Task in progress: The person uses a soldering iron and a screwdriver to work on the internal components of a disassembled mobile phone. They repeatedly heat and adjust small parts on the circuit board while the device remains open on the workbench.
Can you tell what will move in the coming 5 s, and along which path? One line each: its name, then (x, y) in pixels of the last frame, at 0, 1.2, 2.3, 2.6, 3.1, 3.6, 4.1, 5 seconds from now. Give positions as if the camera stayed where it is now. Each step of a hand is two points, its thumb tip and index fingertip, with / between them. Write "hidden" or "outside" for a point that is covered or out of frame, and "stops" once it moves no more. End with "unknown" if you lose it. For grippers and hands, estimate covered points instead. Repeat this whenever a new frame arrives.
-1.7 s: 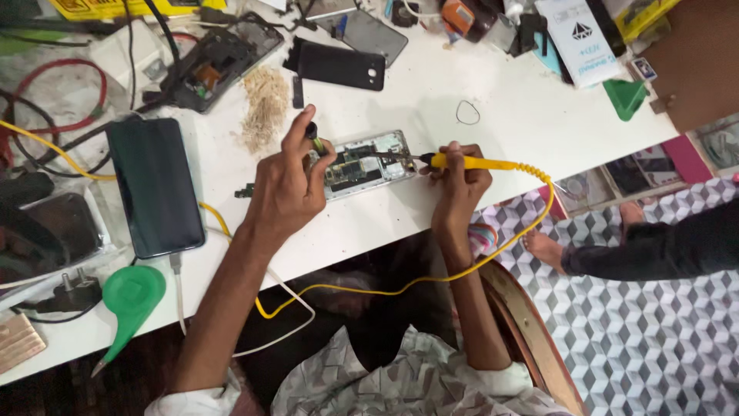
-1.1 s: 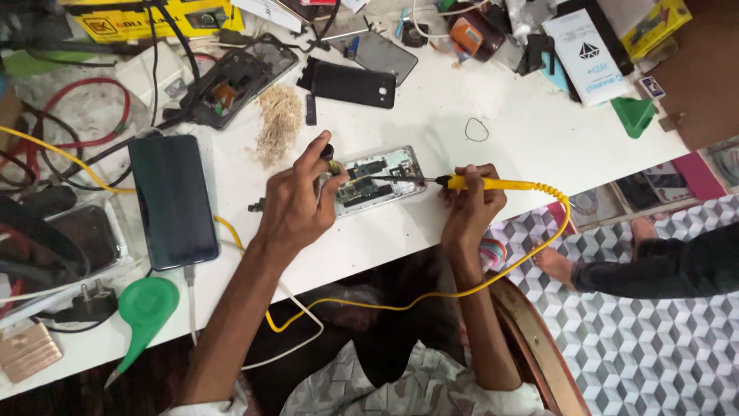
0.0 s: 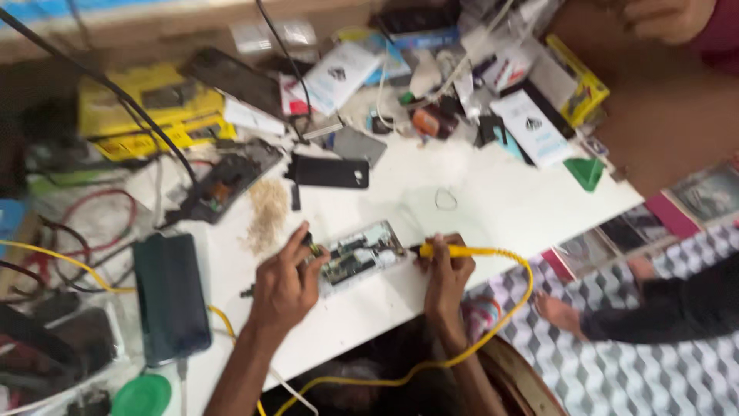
yellow soldering iron: (439, 251) (433, 254) (440, 256) (432, 252) (433, 252) (433, 247) (449, 260) (454, 225)
black and green screwdriver: (314, 247) (309, 250) (310, 234) (310, 233) (312, 231) (316, 231) (312, 239) (308, 237)
left hand: (318, 256)/(303, 224) (317, 261)/(297, 223) (320, 244)/(296, 207) (322, 246)/(297, 208) (320, 248)/(297, 208) (323, 249)/(301, 208) (316, 255)/(298, 212) (311, 251)/(291, 212)
right hand: (439, 236)/(430, 246) (441, 239)/(428, 247) (446, 246)/(437, 246) (438, 245)/(432, 244) (440, 245)/(432, 246) (438, 239)/(431, 243) (456, 255)/(448, 249) (460, 223)/(444, 224)

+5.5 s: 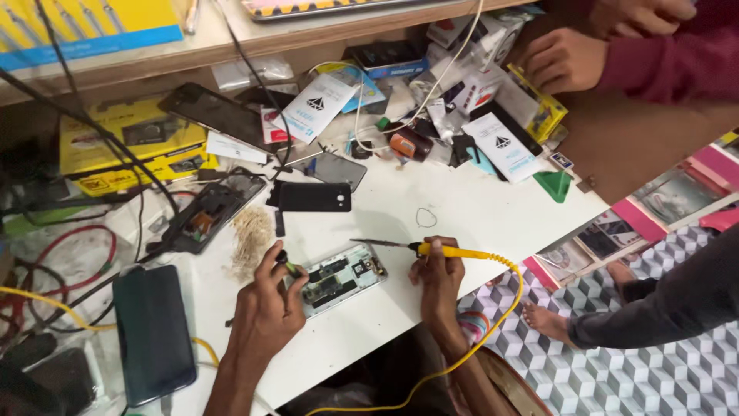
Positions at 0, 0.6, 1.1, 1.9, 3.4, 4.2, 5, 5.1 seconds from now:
yellow soldering iron: (431, 248) (434, 247) (420, 258) (416, 257) (411, 273) (398, 280) (403, 254) (403, 255)
black and green screwdriver: (291, 268) (285, 258) (293, 259) (287, 256) stops
left hand: (296, 278)/(272, 239) (293, 276)/(270, 237) (300, 271)/(275, 235) (293, 273)/(269, 234) (291, 275)/(268, 236) (293, 273)/(266, 233) stops
right hand: (437, 238)/(426, 238) (445, 238)/(430, 245) (422, 240)/(415, 251) (414, 243)/(409, 254) (413, 256)/(409, 270) (391, 262)/(394, 277) (405, 237)/(404, 249) (406, 239)/(405, 253)

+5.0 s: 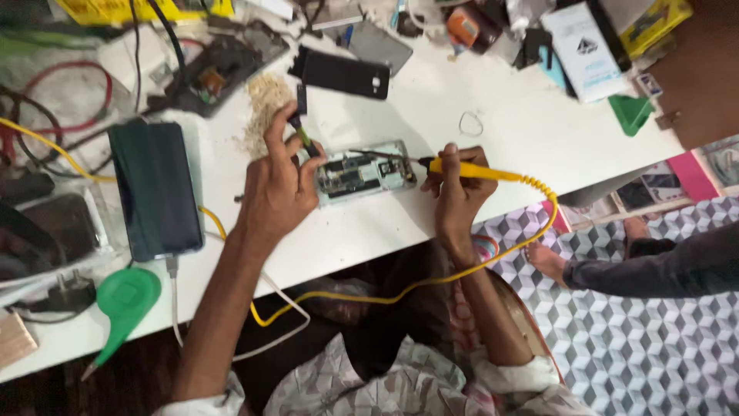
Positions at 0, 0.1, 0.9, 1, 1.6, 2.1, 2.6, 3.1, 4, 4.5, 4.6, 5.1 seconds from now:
yellow soldering iron: (445, 166) (443, 167) (440, 172) (441, 171) (457, 170) (466, 175) (458, 173) (455, 173) (461, 174) (459, 172) (462, 166) (471, 154)
black and green screwdriver: (306, 139) (303, 138) (301, 132) (301, 131) (307, 142) (310, 145) (306, 145) (306, 147) (303, 147) (317, 156) (314, 152) (303, 139)
left hand: (310, 153)/(284, 96) (309, 154)/(283, 100) (310, 154)/(281, 95) (311, 155)/(282, 96) (314, 153)/(287, 95) (316, 163)/(292, 106) (315, 164)/(289, 110) (314, 167)/(287, 110) (310, 161)/(286, 108) (318, 171)/(300, 121) (319, 175)/(298, 123) (314, 158)/(285, 103)
right hand: (453, 146)/(447, 160) (453, 149)/(446, 165) (448, 151)/(443, 169) (447, 150)/(442, 169) (466, 142)/(455, 162) (476, 155)/(464, 173) (468, 154)/(457, 171) (465, 154)/(454, 170) (471, 154)/(462, 175) (467, 155)/(455, 169) (471, 156)/(456, 168) (464, 151)/(467, 144)

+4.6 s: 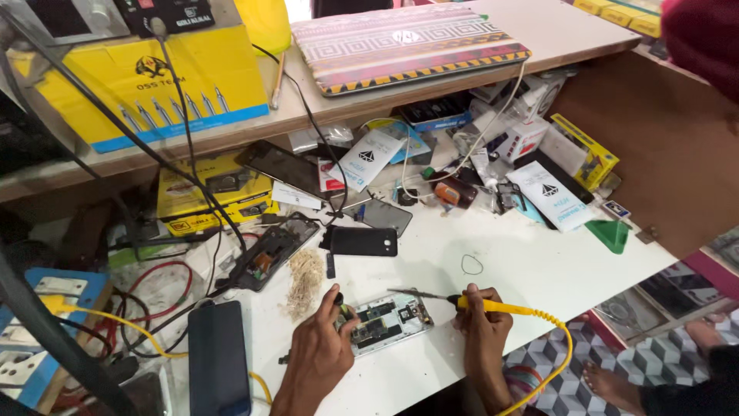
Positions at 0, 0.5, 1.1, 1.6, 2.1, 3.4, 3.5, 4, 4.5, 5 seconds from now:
yellow soldering iron: (469, 303) (472, 292) (455, 292) (460, 295) (465, 301) (460, 296) (458, 302) (459, 298) (463, 297) (462, 303)
black and green screwdriver: (345, 311) (336, 302) (343, 309) (316, 287) (369, 178) (356, 346) (334, 344) (340, 343) (292, 310) outside
left hand: (351, 330)/(331, 291) (346, 316)/(322, 279) (352, 325)/(326, 287) (326, 293)/(275, 253) (342, 162)/(357, 144) (330, 349)/(336, 291) (312, 345)/(320, 301) (334, 348)/(334, 326) (281, 300)/(292, 302) (394, 346)/(408, 353)
right hand: (473, 293)/(465, 305) (465, 290)/(467, 283) (458, 284)/(449, 291) (463, 281)/(454, 288) (468, 285)/(458, 291) stops

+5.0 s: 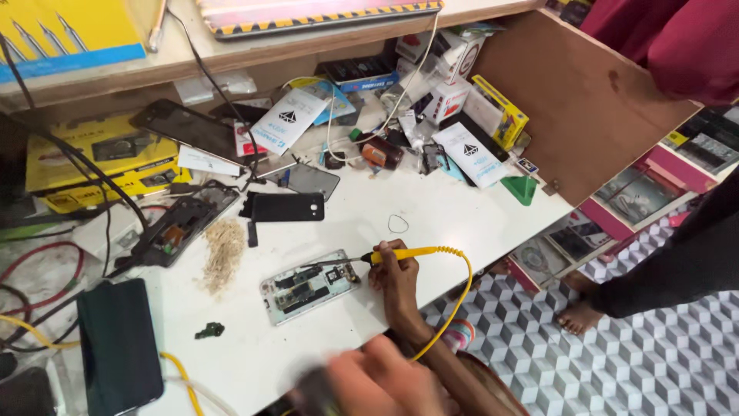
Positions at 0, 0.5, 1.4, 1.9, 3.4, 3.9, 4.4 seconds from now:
black and green screwdriver: (318, 391) (275, 347) (207, 278) (244, 246) outside (217, 277) (260, 268)
left hand: (309, 300)/(322, 305) (322, 295)/(339, 295) (205, 282)/(214, 271) (241, 241)/(255, 243) outside (208, 272)/(219, 262) (264, 275)/(269, 266)

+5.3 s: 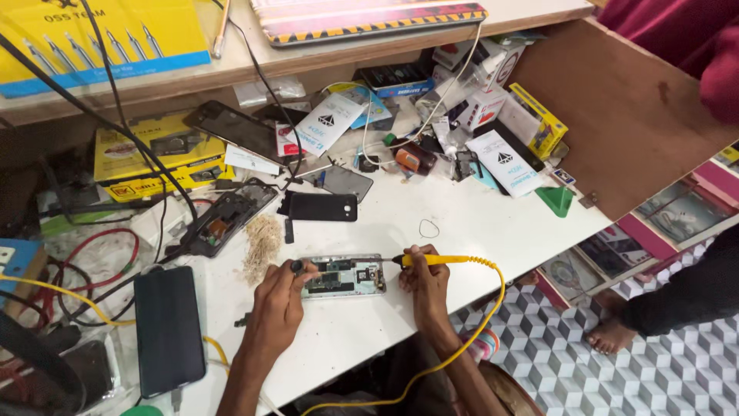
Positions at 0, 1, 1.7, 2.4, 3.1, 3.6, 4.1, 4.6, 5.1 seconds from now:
yellow soldering iron: (413, 260) (414, 258) (414, 258) (412, 260) (414, 258) (415, 260) (432, 258) (432, 256) (437, 252)
left hand: (303, 277)/(307, 272) (290, 282)/(305, 263) (292, 268)/(300, 276) (304, 262)/(311, 261) (298, 261)/(309, 265) (312, 276)/(320, 277) (307, 288)/(320, 287) (307, 287)/(318, 288) (303, 279)/(312, 279)
right hand: (417, 249)/(407, 258) (417, 244)/(410, 254) (417, 246)/(410, 256) (415, 245)/(408, 256) (417, 245)/(410, 255) (418, 246)/(415, 261) (442, 250)/(426, 255) (429, 253)/(428, 255) (445, 246)/(434, 252)

